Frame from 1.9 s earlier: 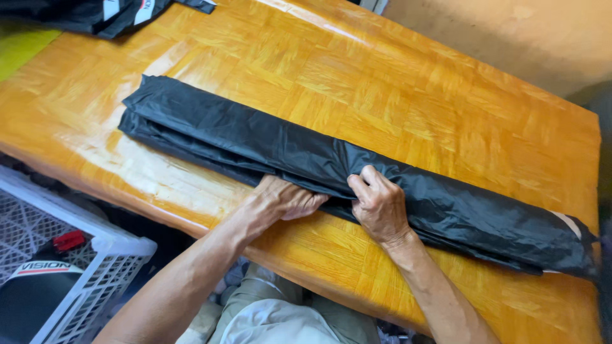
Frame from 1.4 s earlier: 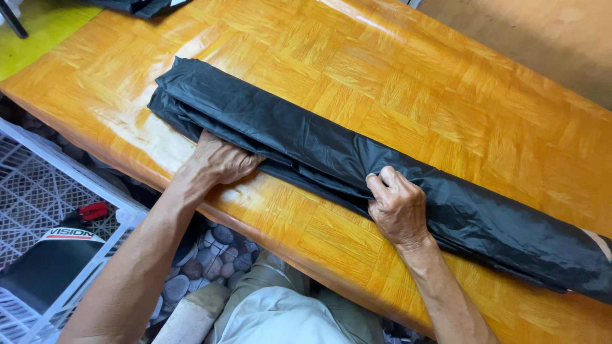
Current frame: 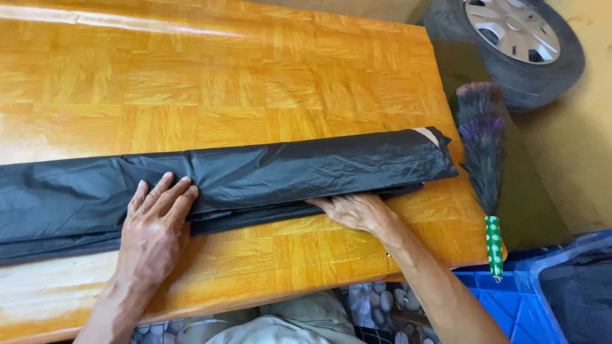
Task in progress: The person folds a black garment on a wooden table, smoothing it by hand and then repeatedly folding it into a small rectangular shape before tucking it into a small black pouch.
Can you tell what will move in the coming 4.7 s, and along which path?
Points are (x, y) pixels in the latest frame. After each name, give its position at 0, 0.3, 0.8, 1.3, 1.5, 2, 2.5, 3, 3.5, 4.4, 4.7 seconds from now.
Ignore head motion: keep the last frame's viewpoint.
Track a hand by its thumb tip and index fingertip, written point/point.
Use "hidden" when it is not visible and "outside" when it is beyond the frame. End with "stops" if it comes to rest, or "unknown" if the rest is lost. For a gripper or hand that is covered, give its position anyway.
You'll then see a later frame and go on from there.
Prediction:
black garment with silver reflective strip: (196, 186) (195, 187) (196, 192) (209, 186) (210, 181) (186, 192) (193, 191) (207, 188) (196, 190) (219, 197) (213, 200)
left hand: (183, 217)/(197, 191) (183, 219)/(198, 191) (186, 228)/(198, 191) (218, 209)/(204, 178) (228, 182)/(221, 150) (241, 199)/(215, 147) (243, 198)/(215, 147) (217, 184)/(193, 150) (141, 186)/(105, 155) (74, 198)/(4, 167) (75, 202)/(6, 169)
right hand: (324, 202)/(307, 193) (406, 189)/(413, 189) (263, 159)/(272, 136) (212, 187)/(213, 148) (227, 188)/(217, 150) (316, 166)/(333, 131) (359, 152)/(384, 128) (222, 177)/(223, 140) (214, 186)/(223, 144) (136, 215)/(135, 161) (104, 222)/(106, 170)

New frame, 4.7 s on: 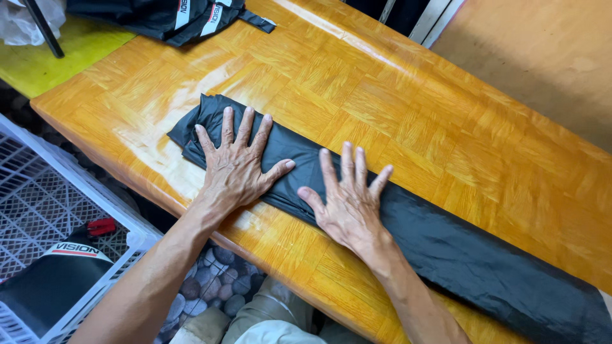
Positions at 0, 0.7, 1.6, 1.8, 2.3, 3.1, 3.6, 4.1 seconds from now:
black garment with silver reflective strip: (378, 222) (376, 208) (354, 203) (352, 200) (356, 203) (373, 207) (379, 213) (346, 196)
left hand: (293, 162)/(270, 117) (261, 132)/(251, 105) (257, 127)/(247, 97) (260, 126)/(244, 95) (371, 212)/(379, 174) (469, 282)/(483, 238) (483, 300)/(509, 261) (484, 292)/(497, 243)
right hand: (301, 187)/(320, 151) (257, 180)/(277, 138) (328, 217)/(352, 168) (348, 222)/(376, 177) (364, 231)/(393, 184) (496, 270)/(533, 245) (505, 254)/(526, 226) (492, 257)/(530, 243)

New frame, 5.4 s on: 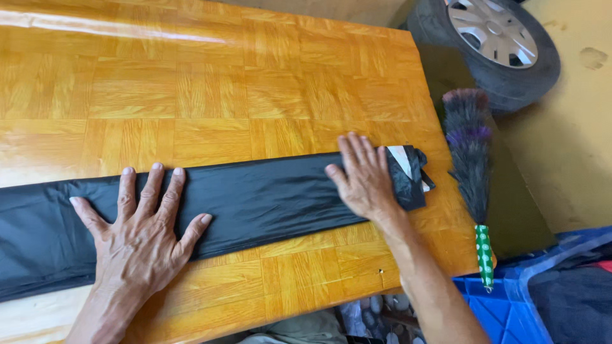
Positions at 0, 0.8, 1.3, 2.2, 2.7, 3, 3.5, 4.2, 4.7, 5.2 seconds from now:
black garment with silver reflective strip: (167, 218) (178, 214) (183, 213) (171, 212) (132, 226) (149, 220) (201, 208) (236, 199) (227, 201) (218, 201)
left hand: (206, 218)/(183, 171) (124, 207)/(88, 173) (76, 218)/(45, 181) (1, 227)/outside (56, 226)/(24, 185) (55, 228)/(19, 186) (287, 201)/(290, 167) (355, 191)/(357, 170) stops
right hand: (328, 168)/(340, 138) (164, 206)/(169, 162) (46, 238)/(73, 181) (27, 262)/(32, 195) (119, 256)/(119, 186) (314, 187)/(320, 146) (323, 183)/(333, 146) (417, 178)/(455, 175) (406, 162)/(427, 159) (363, 186)/(389, 171)

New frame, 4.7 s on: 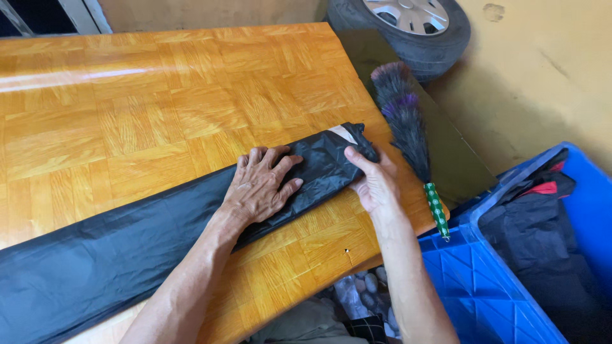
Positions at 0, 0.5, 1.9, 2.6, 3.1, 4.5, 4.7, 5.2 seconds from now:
black garment with silver reflective strip: (177, 227) (167, 230) (168, 230) (168, 232) (179, 227) (164, 236) (162, 240) (129, 253)
left hand: (299, 184)/(299, 163) (297, 185)/(297, 163) (292, 136)/(298, 117) (305, 142)/(308, 131) (319, 187)/(315, 165) (296, 166)/(300, 160) (291, 161)/(294, 153) (269, 189)/(285, 156)
right hand: (340, 146)/(363, 139) (306, 179)/(330, 159) (328, 173)/(321, 152) (317, 199)/(328, 135) (334, 154)/(338, 147) (321, 138)/(315, 120) (293, 152)/(294, 136) (288, 163)/(290, 140)

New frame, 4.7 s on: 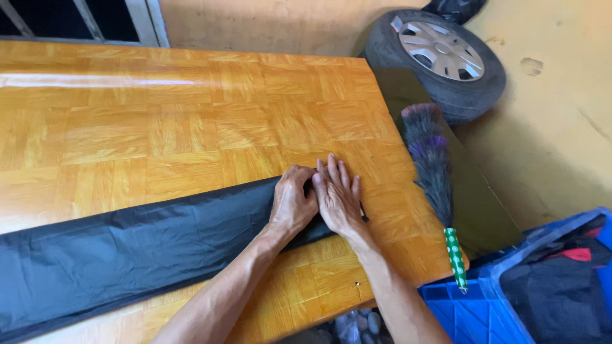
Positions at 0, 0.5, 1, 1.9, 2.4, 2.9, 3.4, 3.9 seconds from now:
black garment with silver reflective strip: (180, 239) (149, 247) (171, 239) (155, 244) (126, 252) (74, 263) (68, 270) (73, 268)
left hand: (314, 183)/(318, 176) (289, 207)/(310, 178) (282, 214)/(310, 191) (291, 222)/(284, 207) (294, 242)/(283, 223) (194, 229)/(210, 228) (226, 197)/(210, 184) (222, 192)/(217, 177)
right hand: (317, 175)/(320, 159) (310, 185)/(316, 162) (335, 177)/(337, 158) (328, 188)/(336, 178) (299, 182)/(312, 158) (223, 190)/(228, 185) (241, 218)/(240, 200) (237, 240)/(243, 191)

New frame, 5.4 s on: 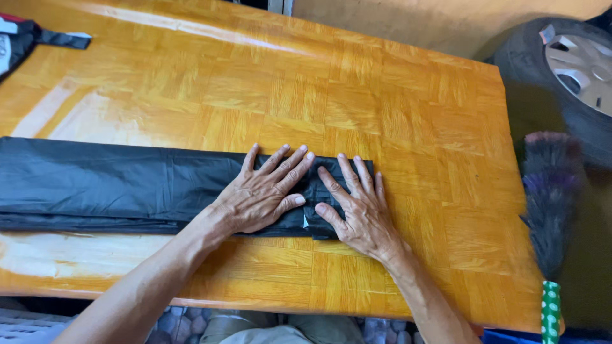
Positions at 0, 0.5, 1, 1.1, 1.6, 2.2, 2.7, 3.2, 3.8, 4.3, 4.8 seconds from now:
black garment with silver reflective strip: (191, 191) (192, 194) (186, 192) (191, 193) (264, 191) (256, 197) (235, 195) (237, 196) (229, 196) (236, 197) (229, 196)
left hand: (305, 202)/(313, 161) (307, 211)/(318, 171) (307, 209)/(316, 169) (310, 210)/(319, 171) (371, 217)/(369, 170) (275, 197)/(243, 153) (313, 204)/(312, 167) (359, 196)/(361, 192) (372, 183)/(357, 160) (367, 187)/(357, 160) (352, 201)/(362, 188)
right hand: (319, 211)/(319, 175) (344, 193)/(352, 161) (314, 192)/(335, 159) (312, 195)/(326, 159) (369, 197)/(385, 166) (351, 200)/(367, 167) (342, 202)/(367, 166) (351, 212)/(390, 165) (357, 216)/(374, 191) (355, 220)/(368, 193) (371, 215)/(399, 189)

